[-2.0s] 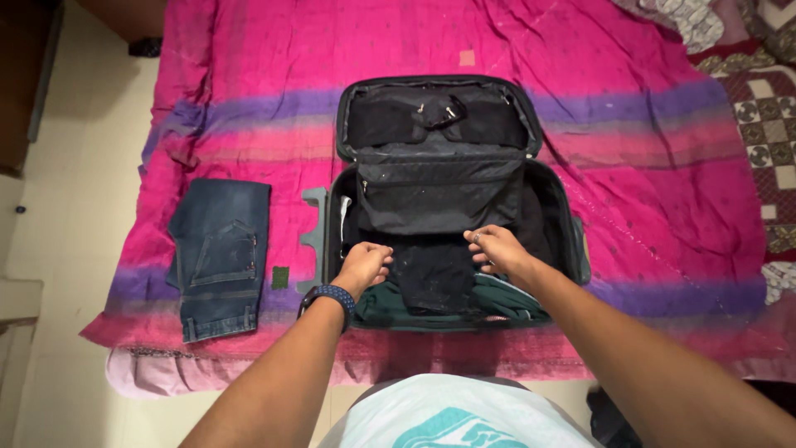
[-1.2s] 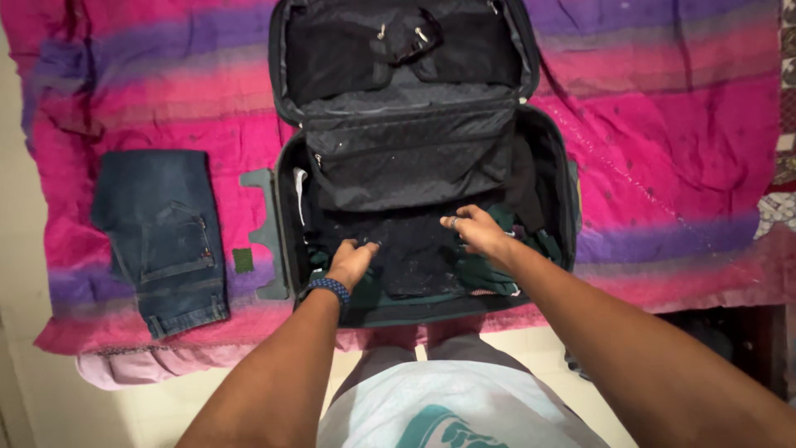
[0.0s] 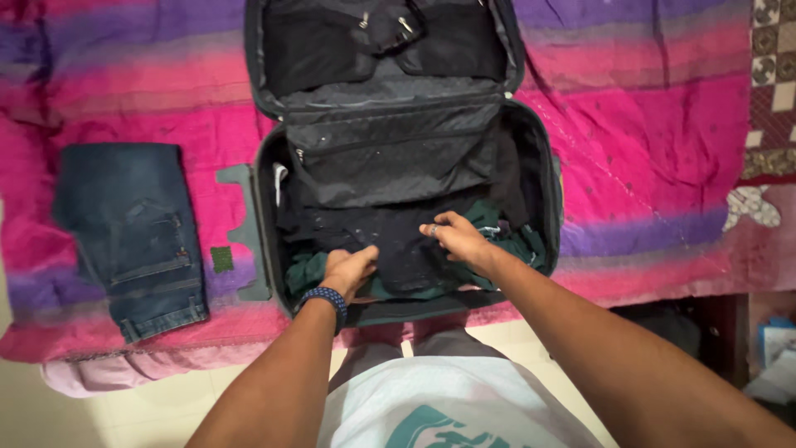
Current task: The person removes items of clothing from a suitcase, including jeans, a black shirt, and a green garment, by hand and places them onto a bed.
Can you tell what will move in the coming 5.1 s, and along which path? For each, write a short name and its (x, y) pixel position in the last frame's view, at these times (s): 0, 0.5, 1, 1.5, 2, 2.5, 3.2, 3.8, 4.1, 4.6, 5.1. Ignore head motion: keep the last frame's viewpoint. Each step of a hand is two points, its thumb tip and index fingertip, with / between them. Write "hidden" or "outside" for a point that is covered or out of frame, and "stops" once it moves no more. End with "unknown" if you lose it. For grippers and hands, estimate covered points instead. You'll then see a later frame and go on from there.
black shirt: (398, 246) (377, 247) (407, 244) (405, 234) (413, 277) (338, 314) outside outside outside outside (148, 426)
left hand: (375, 253)/(370, 259) (429, 299)/(425, 286) (461, 345)/(462, 326) (405, 318)/(426, 303) (282, 377)/(383, 335) (286, 421)/(289, 381) outside outside outside outside outside
right hand: (423, 228)/(436, 222) (417, 231)/(440, 240) (469, 242)/(457, 245) (493, 244)/(475, 255) (511, 273)/(474, 276) (406, 309)/(373, 315) outside outside outside outside outside

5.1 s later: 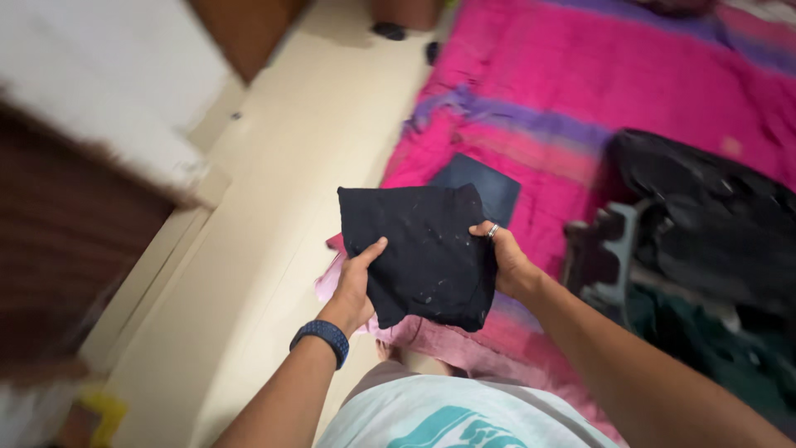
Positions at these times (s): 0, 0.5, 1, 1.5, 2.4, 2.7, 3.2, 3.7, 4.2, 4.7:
black shirt: (420, 253) (467, 240) (464, 212) stops
left hand: (382, 241)/(395, 237) (449, 207)/(450, 205) (433, 183)/(411, 182) (454, 197)/(449, 202) (543, 272)/(534, 274) (584, 326)/(573, 324) (672, 444)/(651, 432) outside outside outside
right hand: (474, 230)/(457, 238) (535, 233)/(514, 234) (544, 211)/(547, 226) (538, 227)/(535, 234) (636, 360)/(622, 357) (670, 438)/(650, 427) outside outside outside outside

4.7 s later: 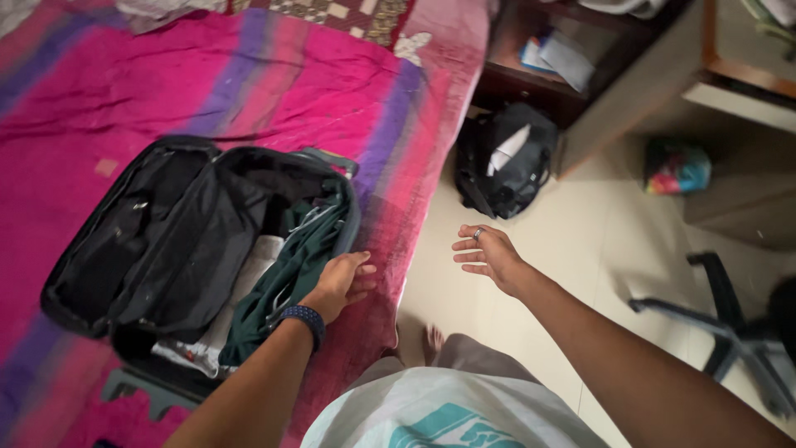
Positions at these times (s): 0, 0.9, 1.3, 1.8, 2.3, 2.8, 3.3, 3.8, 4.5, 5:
dark green garment with white piping: (284, 280) (284, 280) (284, 280) (234, 269) (227, 265) (220, 253) (229, 223) (157, 216) (185, 239) (185, 263)
left hand: (365, 255)/(367, 258) (259, 294)/(267, 299) (237, 313)/(242, 319) (219, 310)/(197, 306) (214, 303)/(189, 293) (185, 248)/(186, 259) (165, 227)/(161, 221) (216, 270)/(196, 250) (107, 246)/(128, 214) (101, 270)/(125, 273)
right hand: (466, 228)/(461, 236) (318, 221)/(324, 220) (282, 246)/(282, 230) (256, 255)/(247, 230) (245, 261)/(228, 235) (239, 269)/(207, 238) (244, 213)/(244, 213) (99, 170)/(88, 200) unknown

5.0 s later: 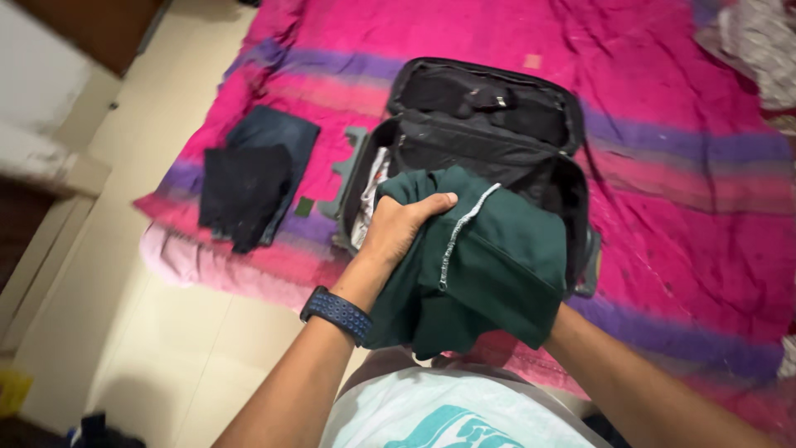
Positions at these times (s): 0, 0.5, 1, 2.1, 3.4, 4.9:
dark green garment with white piping: (470, 259) (377, 274) (291, 301) (164, 362) (260, 218) (242, 189)
left hand: (449, 199)/(444, 204) (296, 248)/(304, 251) (176, 316)/(202, 314) outside/(27, 431) (122, 170)/(155, 178) (222, 169)/(235, 178)

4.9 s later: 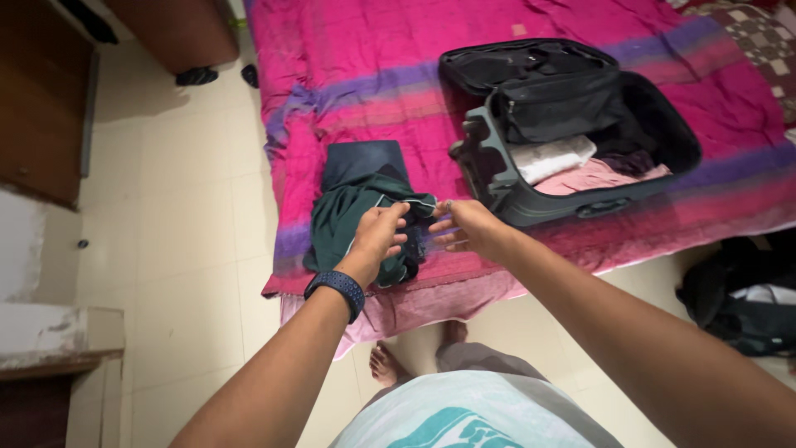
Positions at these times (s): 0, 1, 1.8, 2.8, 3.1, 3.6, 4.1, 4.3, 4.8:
left hand: (404, 205)/(400, 214) (548, 269)/(533, 272) (640, 334)/(625, 335) (702, 243)/(683, 250) (661, 203)/(645, 210) (577, 186)/(563, 194) (552, 164)/(539, 173) (543, 156)/(531, 165) (535, 137)/(523, 147)
right hand: (442, 207)/(435, 216) (610, 290)/(595, 293) (737, 432)/(710, 427) (794, 294)/(769, 295) (741, 217)/(725, 225) (644, 159)/(638, 165) (621, 146)/(616, 153) (615, 139)/(612, 146) (611, 112)/(609, 122)

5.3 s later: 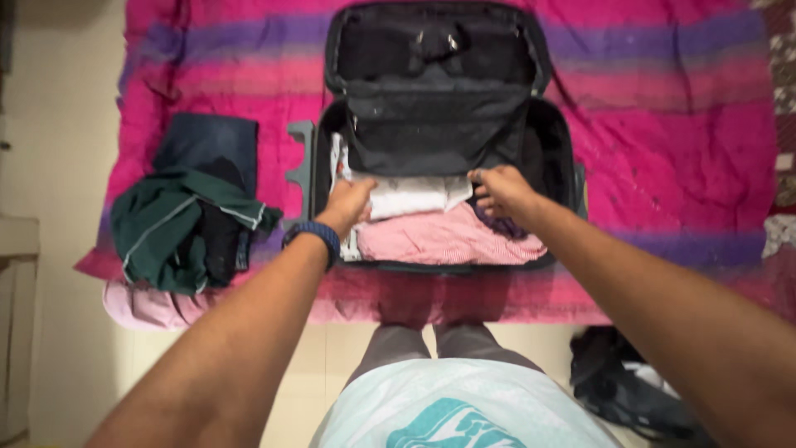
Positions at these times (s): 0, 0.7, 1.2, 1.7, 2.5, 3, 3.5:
white patterned garment: (408, 195) (409, 187) (415, 184) (412, 184) (412, 182) (413, 212) (422, 232)
left hand: (373, 181)/(366, 194) (377, 179)/(366, 187) (377, 173)/(362, 183) (381, 164)/(376, 183) (390, 172)/(395, 177) (452, 230)/(457, 228) (480, 284)/(488, 282)
right hand: (473, 175)/(474, 181) (466, 163)/(474, 169) (465, 160)/(479, 165) (452, 160)/(459, 166) (448, 165)/(452, 172) (443, 178)/(445, 184) (447, 224)/(438, 221)

